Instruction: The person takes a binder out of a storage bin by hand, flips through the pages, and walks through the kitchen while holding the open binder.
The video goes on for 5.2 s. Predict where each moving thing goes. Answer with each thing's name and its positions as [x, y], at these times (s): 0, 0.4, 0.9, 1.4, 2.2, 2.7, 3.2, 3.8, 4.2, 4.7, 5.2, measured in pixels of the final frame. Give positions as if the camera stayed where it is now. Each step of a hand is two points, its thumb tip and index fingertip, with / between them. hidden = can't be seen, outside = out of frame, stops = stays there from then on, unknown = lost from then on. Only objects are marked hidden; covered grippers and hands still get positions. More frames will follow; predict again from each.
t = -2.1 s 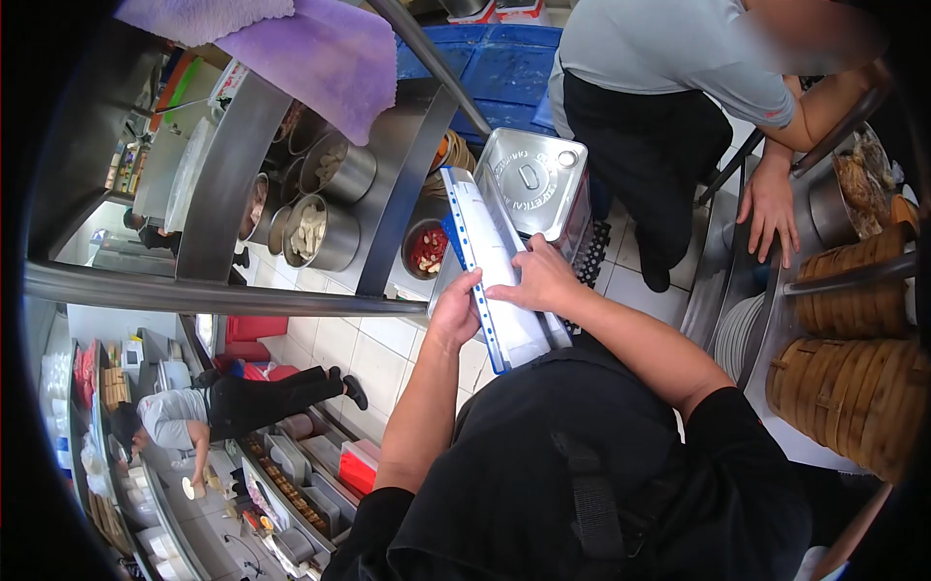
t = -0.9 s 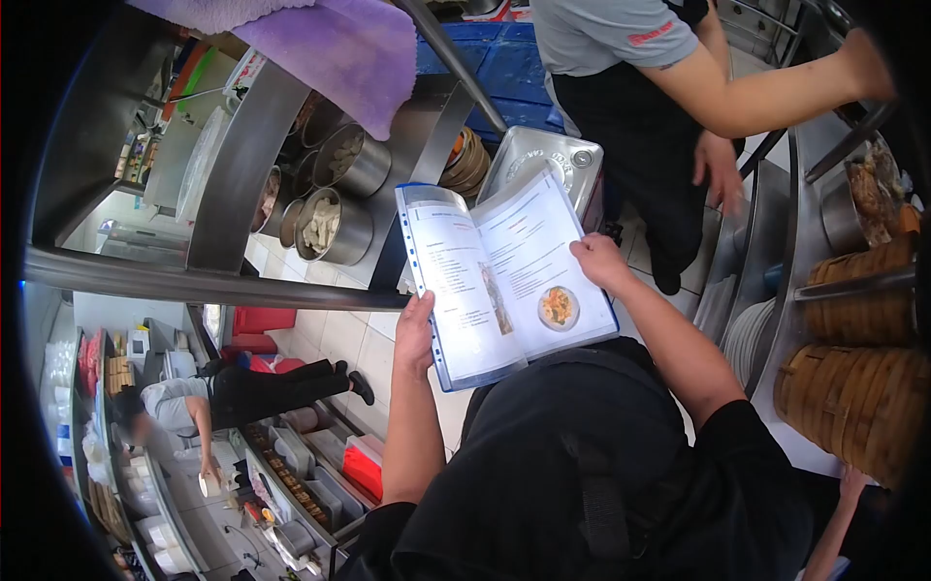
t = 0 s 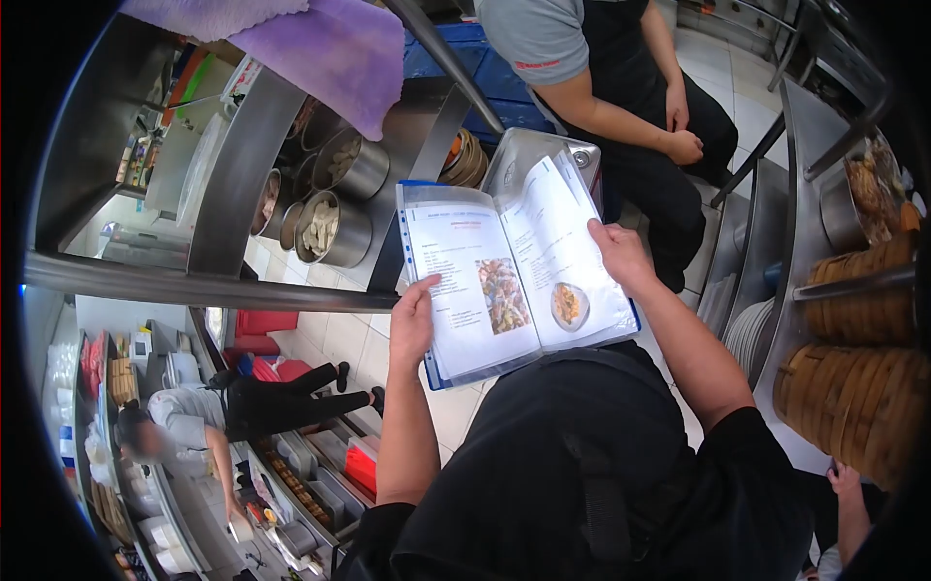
blue recipe binder: [518, 273] [512, 261] [504, 256] [507, 263] [508, 264] [511, 267] [512, 265] [510, 262] [517, 258] [511, 263] [521, 262]
left hand: [425, 293]/[431, 274] [517, 277]/[498, 268] [488, 264]/[479, 253] [425, 290]/[426, 285] [423, 283]/[423, 286] [424, 280]/[424, 284] [419, 278]/[432, 272] [446, 274]/[448, 268] [454, 267]/[439, 236] [437, 276]/[447, 267] [463, 269]/[476, 258]
right hand: [589, 226]/[589, 242] [530, 250]/[539, 255] [534, 235]/[542, 244] [598, 229]/[599, 243] [601, 240]/[605, 237] [603, 242]/[607, 238] [606, 245]/[611, 214] [598, 248]/[588, 243] [570, 233]/[584, 247] [577, 242]/[587, 241] [577, 242]/[584, 245]

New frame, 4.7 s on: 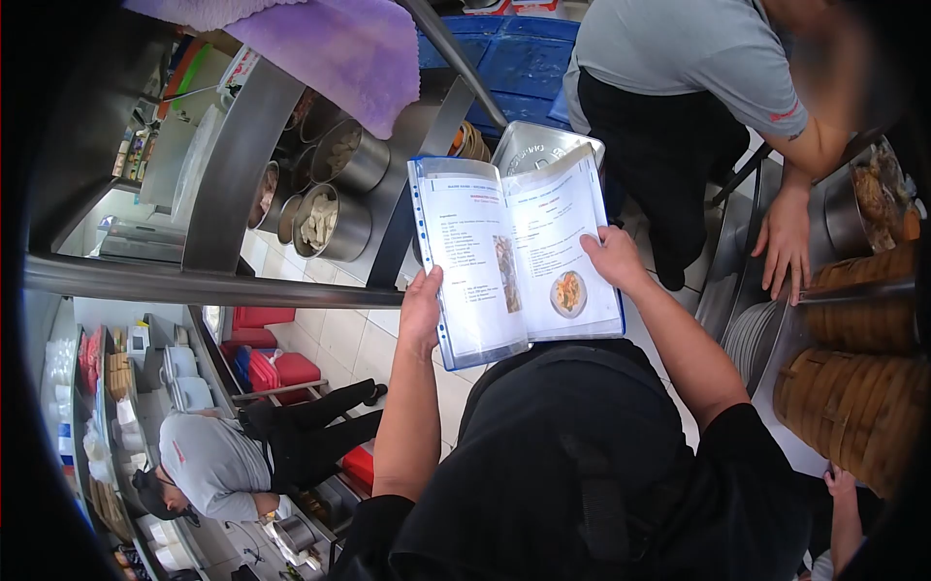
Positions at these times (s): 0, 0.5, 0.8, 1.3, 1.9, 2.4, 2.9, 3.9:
left hand: [440, 271]/[451, 262] [467, 265]/[480, 253] [455, 265]/[448, 246] [424, 271]/[419, 251] [418, 270]/[413, 249] [423, 262]/[432, 259] [420, 264]/[433, 255] [435, 268]/[402, 244]
right hand: [583, 239]/[592, 238] [583, 238]/[590, 241] [590, 233]/[594, 241] [596, 228]/[598, 237] [608, 226]/[606, 235] stops

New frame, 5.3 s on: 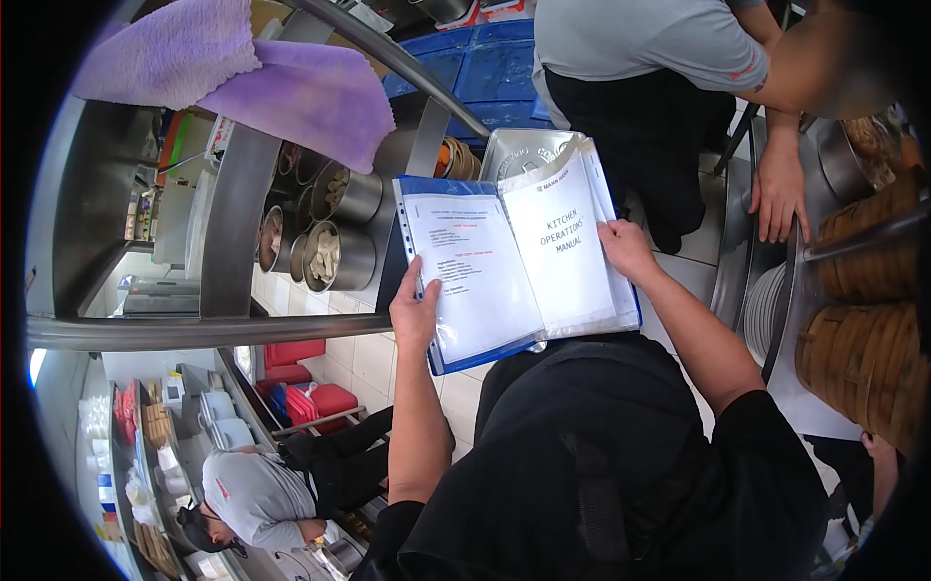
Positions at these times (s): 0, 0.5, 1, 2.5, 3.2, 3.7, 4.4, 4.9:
blue recipe binder: [519, 259] [520, 261] [519, 264] [517, 264] [527, 253] [522, 253] [514, 249] [499, 254]
left hand: [438, 286]/[414, 259] [438, 286]/[411, 262] [433, 289]/[416, 259] [433, 279]/[429, 280] [491, 256]/[487, 250] [475, 265]/[468, 256] [478, 250]/[474, 249] [449, 271]/[453, 261]
right hand: [599, 223]/[603, 232] [598, 227]/[602, 238] [602, 227]/[605, 237] [603, 218]/[606, 237] [601, 220]/[603, 239] [592, 220]/[597, 241] [533, 241]/[548, 244] [526, 250]/[534, 224]

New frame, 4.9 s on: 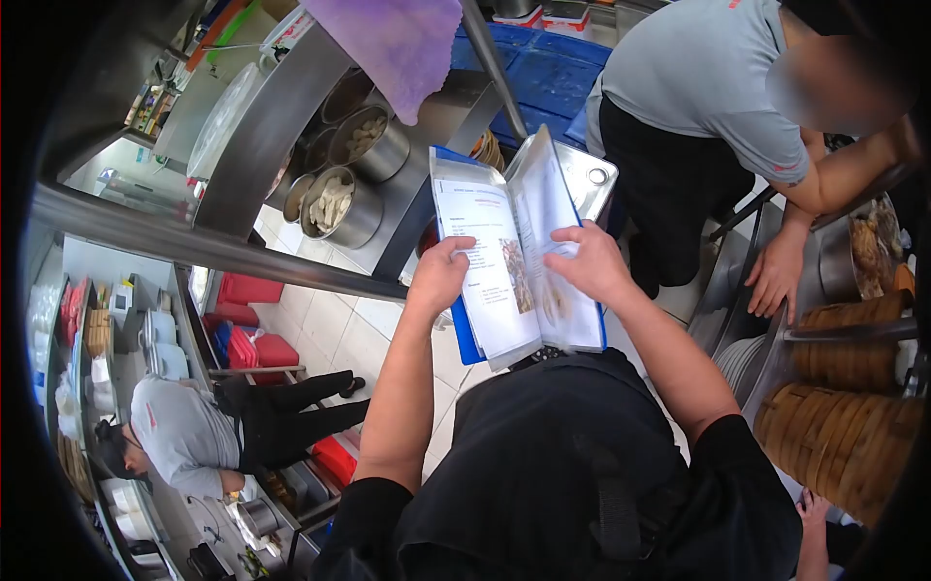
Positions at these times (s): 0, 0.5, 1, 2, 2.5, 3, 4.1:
blue recipe binder: [521, 254] [515, 255] [525, 267] [508, 289] [346, 380] [291, 339] [224, 252]
left hand: [465, 256]/[470, 247] [441, 257]/[437, 249] [433, 277]/[433, 260] [440, 300]/[436, 285] [312, 437]/[311, 418] [278, 380]/[278, 368] [216, 270]/[217, 269]
right hand: [551, 259]/[562, 236] [574, 241]/[565, 233] [615, 252]/[623, 214] [612, 292]/[609, 267] [442, 413]/[435, 382] [333, 353]/[338, 345] [228, 248]/[235, 246]

